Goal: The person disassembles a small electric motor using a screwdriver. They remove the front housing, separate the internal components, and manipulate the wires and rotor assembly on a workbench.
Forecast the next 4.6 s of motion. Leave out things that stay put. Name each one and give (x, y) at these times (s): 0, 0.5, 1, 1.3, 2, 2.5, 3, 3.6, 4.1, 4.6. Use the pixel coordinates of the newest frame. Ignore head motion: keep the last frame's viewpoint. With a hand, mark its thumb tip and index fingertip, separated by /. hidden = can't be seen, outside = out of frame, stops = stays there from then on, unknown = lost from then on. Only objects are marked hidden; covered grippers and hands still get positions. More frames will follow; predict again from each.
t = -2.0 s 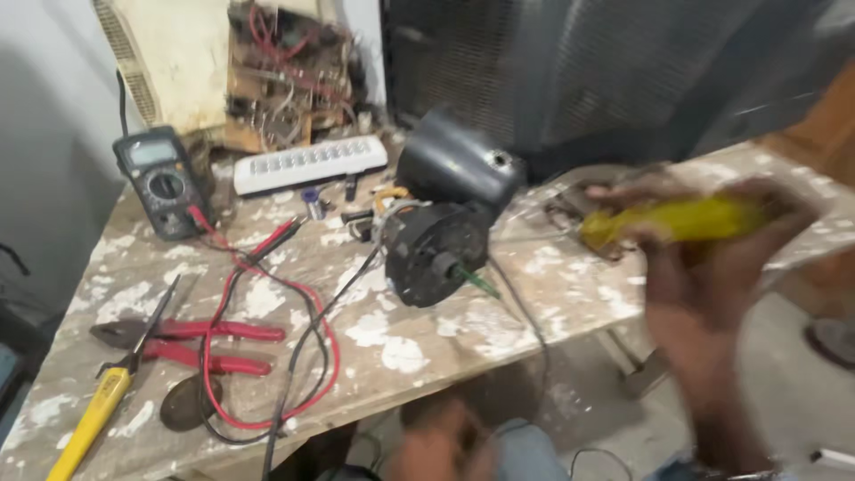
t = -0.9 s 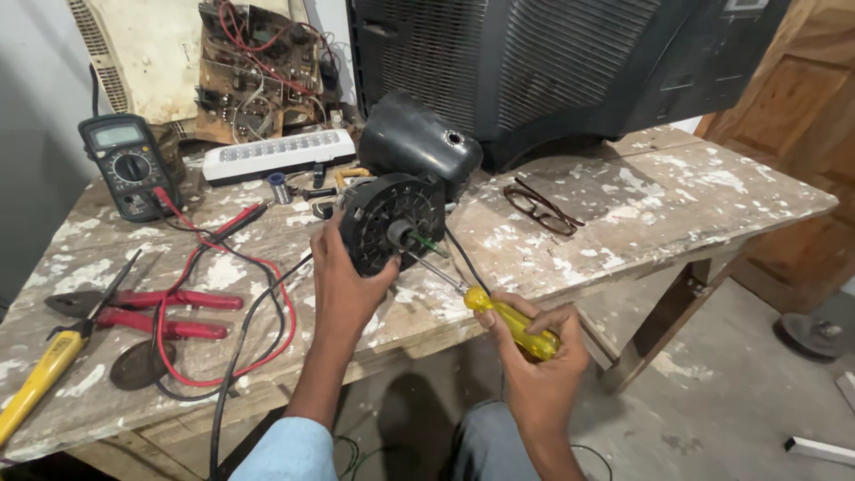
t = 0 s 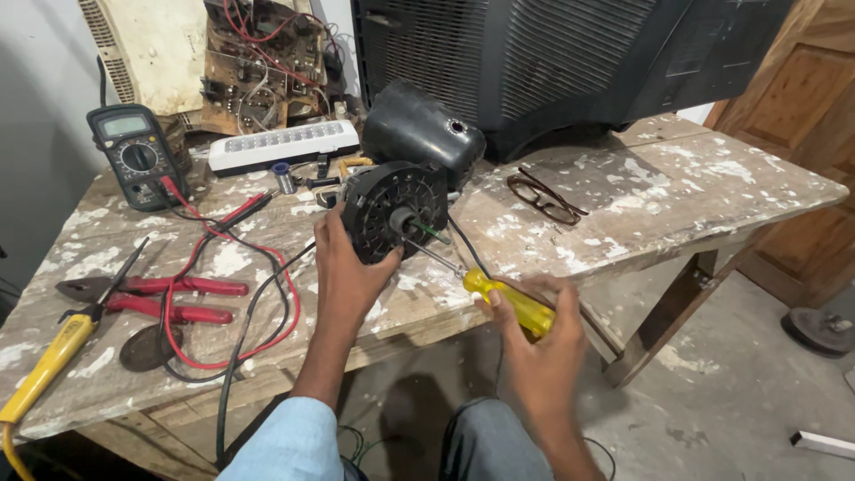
yellow-handled screwdriver: (480, 282) (471, 279) (467, 288) (466, 283) (461, 284) (467, 286) (460, 283) stops
right hand: (499, 293)/(525, 285) (488, 294)/(481, 291) (473, 315)/(464, 289) (475, 282)/(479, 290) (451, 298)/(472, 281) (473, 303)/(471, 271) (469, 299)/(471, 268) (462, 322)/(450, 270) (459, 291)/(472, 271) (474, 312)/(447, 266)

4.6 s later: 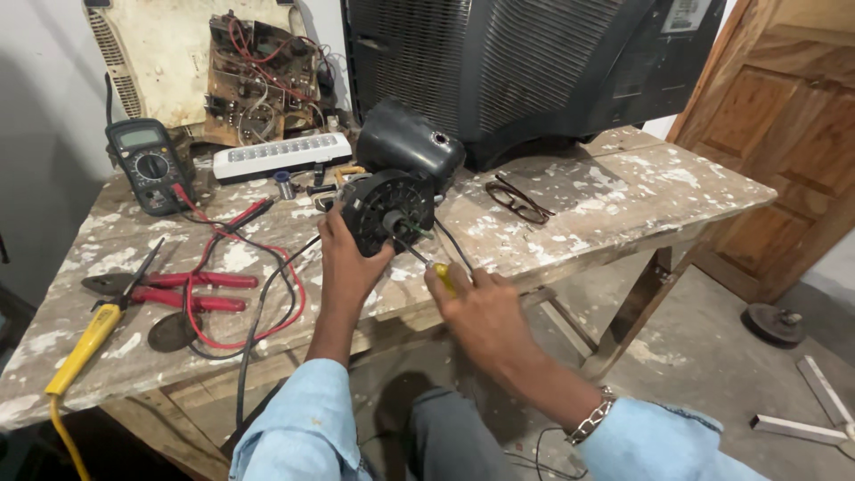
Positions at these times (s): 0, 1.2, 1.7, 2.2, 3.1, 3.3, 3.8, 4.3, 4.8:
yellow-handled screwdriver: (440, 273) (436, 266) (456, 261) (453, 266) (441, 264) (451, 265) stops
right hand: (458, 298)/(433, 258) (459, 294)/(433, 261) (464, 278)/(460, 251) (459, 270)/(462, 257) (458, 270)/(456, 246) (464, 269)/(467, 262) (467, 283)/(460, 250) (464, 273)/(441, 249) (451, 270)/(468, 267)

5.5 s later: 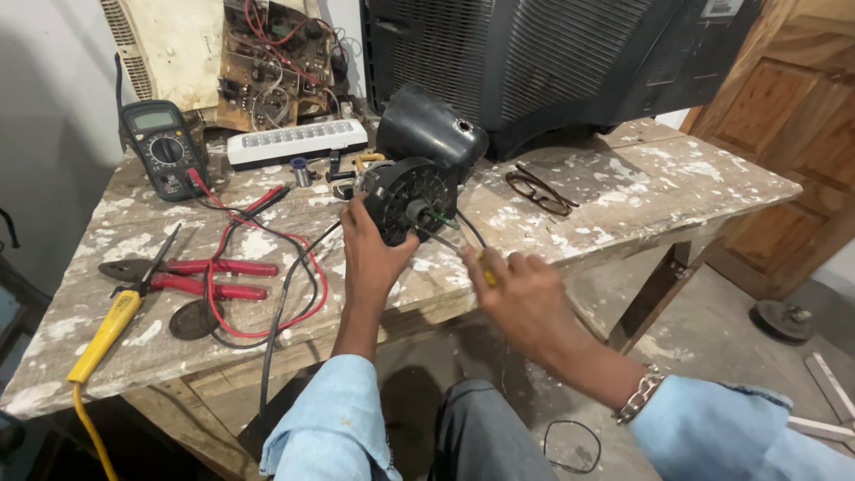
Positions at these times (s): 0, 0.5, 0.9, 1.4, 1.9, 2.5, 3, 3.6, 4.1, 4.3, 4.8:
yellow-handled screwdriver: (476, 259) (473, 268) (471, 266) (472, 270) (497, 243) (473, 210) (475, 206) (480, 208) (548, 186) (562, 191) (523, 170)
round black vented motor cover: (410, 200) (411, 201) (412, 201) (415, 202) (418, 205) (419, 203) (420, 205) (421, 205) (427, 210) (432, 213) (444, 218)
electric motor with green shaft: (378, 175) (374, 176) (377, 175) (378, 177) (383, 178) (377, 179) (382, 177) (384, 177) (410, 176) (428, 177) (437, 178)
left hand: (413, 231)/(363, 190) (414, 230)/(363, 187) (414, 231)/(363, 188) (417, 231)/(370, 187) (418, 235)/(373, 196) (418, 234)/(372, 195) (418, 235)/(372, 195) (419, 235)/(377, 199) (422, 238)/(386, 194) (422, 239)/(391, 197) (430, 243)/(403, 200)
right hand: (483, 276)/(473, 245) (477, 280)/(482, 287) (473, 282)/(470, 269) (498, 297)/(470, 254) (484, 269)/(496, 265) (425, 239)/(442, 233) (425, 235)/(434, 236) (437, 246)/(450, 242) (541, 215)/(556, 193) (546, 218)/(563, 196) (493, 220)/(509, 191)

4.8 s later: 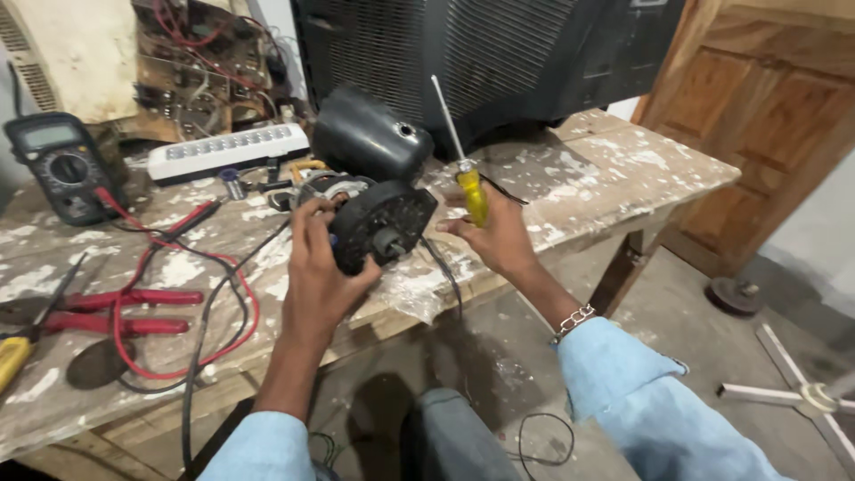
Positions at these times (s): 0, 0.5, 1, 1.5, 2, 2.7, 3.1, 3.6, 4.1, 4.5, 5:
yellow-handled screwdriver: (466, 171) (460, 164) (484, 175) (505, 168) (534, 155) (413, 149) (389, 176) (460, 148) (709, 192) (703, 202) (685, 188)
round black vented motor cover: (383, 227) (384, 228) (394, 232) (426, 200) (438, 181) (306, 192) (272, 201) (339, 201) (593, 196) (610, 192) (605, 189)
electric motor with green shaft: (335, 195) (329, 194) (331, 197) (338, 207) (339, 218) stops
clear plastic wrap: (414, 297) (410, 320) (398, 333) (406, 296) (303, 252) (266, 271) stops
left hand: (370, 255)/(336, 212) (373, 255)/(337, 204) (377, 285)/(341, 204) (355, 293)/(345, 213) (246, 263)/(247, 209) (307, 233)/(271, 199) (248, 262)/(254, 241) (328, 258)/(336, 235) (570, 234)/(574, 196) (591, 213)/(592, 191) (584, 204)/(587, 175)
right hand: (439, 224)/(454, 193) (419, 225)/(439, 195) (438, 219)/(448, 206) (476, 204)/(488, 189) (491, 181)/(503, 177) (362, 206)/(376, 196) (360, 215)/(352, 203) (410, 176)/(420, 186) (655, 198)/(643, 202) (661, 199)/(649, 201) (652, 183)/(644, 195)

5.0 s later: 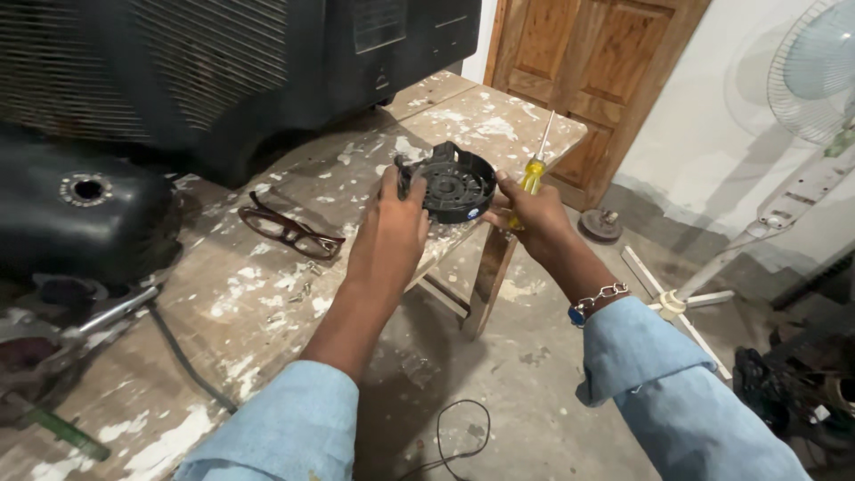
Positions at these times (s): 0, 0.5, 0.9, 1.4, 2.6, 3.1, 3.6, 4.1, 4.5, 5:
yellow-handled screwdriver: (534, 168) (562, 168) (375, 199) (126, 309) (110, 336) (75, 314) (118, 299) (134, 273) (61, 271) (82, 275)
electric motor with green shaft: (29, 350) (29, 350) (20, 333) (38, 328) (31, 312) outside outside outside outside outside
glossy black dome-shaped motor housing: (80, 211) (80, 211) (80, 211) (80, 211) (70, 187) (45, 205) (41, 199) (55, 206) (65, 188) outside
left hand: (425, 213)/(420, 176) (363, 241)/(354, 192) (17, 366)/outside (33, 387)/outside outside outside outside outside outside outside
right hand: (498, 169)/(494, 181) (520, 171)/(517, 176) (327, 258)/(343, 238) (85, 391)/(98, 375) (85, 419)/(97, 390) (9, 411)/(29, 371) (61, 382)/(63, 347) (68, 361)/(101, 311) (25, 364)/(45, 335) (9, 358)/(39, 338)

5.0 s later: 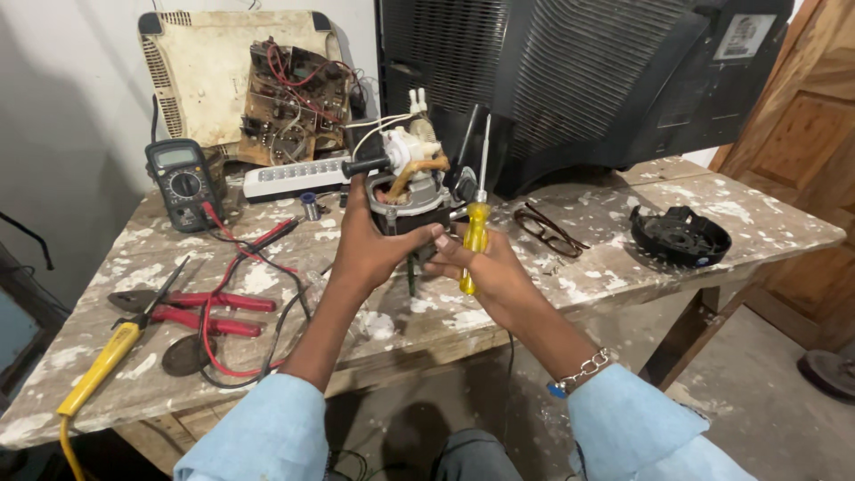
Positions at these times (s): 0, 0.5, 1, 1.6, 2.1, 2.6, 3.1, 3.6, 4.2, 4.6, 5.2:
yellow-handled screwdriver: (478, 210) (489, 232) (503, 229) (517, 202) (504, 199) (499, 177) (489, 184) (486, 186) (475, 201) (481, 235) (471, 284)
electric motor with green shaft: (410, 200) (456, 179) (413, 187) (424, 203) (409, 211) (404, 219) (402, 223) (400, 227) (393, 238) (391, 228) (388, 232)
glossy black dome-shaped motor housing: (481, 158) (512, 184) (489, 210) (492, 194) (483, 189) (483, 183) (488, 177) (490, 180) (486, 179) (481, 187) (481, 187)
left hand: (439, 230)/(388, 170) (428, 237)/(445, 128) (406, 224)/(406, 162) (425, 217)/(393, 162) (406, 222)/(395, 179) (402, 228)/(398, 190) (410, 230)/(399, 198) (409, 227)/(377, 205) (399, 230)/(387, 234) (414, 267)/(362, 203) (415, 272)/(349, 216)
right hand: (442, 236)/(441, 235) (455, 255)/(456, 246) (464, 256)/(510, 230) (480, 228)/(522, 193) (466, 228)/(498, 201) (474, 224)/(501, 173) (481, 230)/(498, 181) (478, 225)/(494, 179) (473, 227)/(485, 194) (481, 257)/(482, 228) (479, 300)/(482, 260)

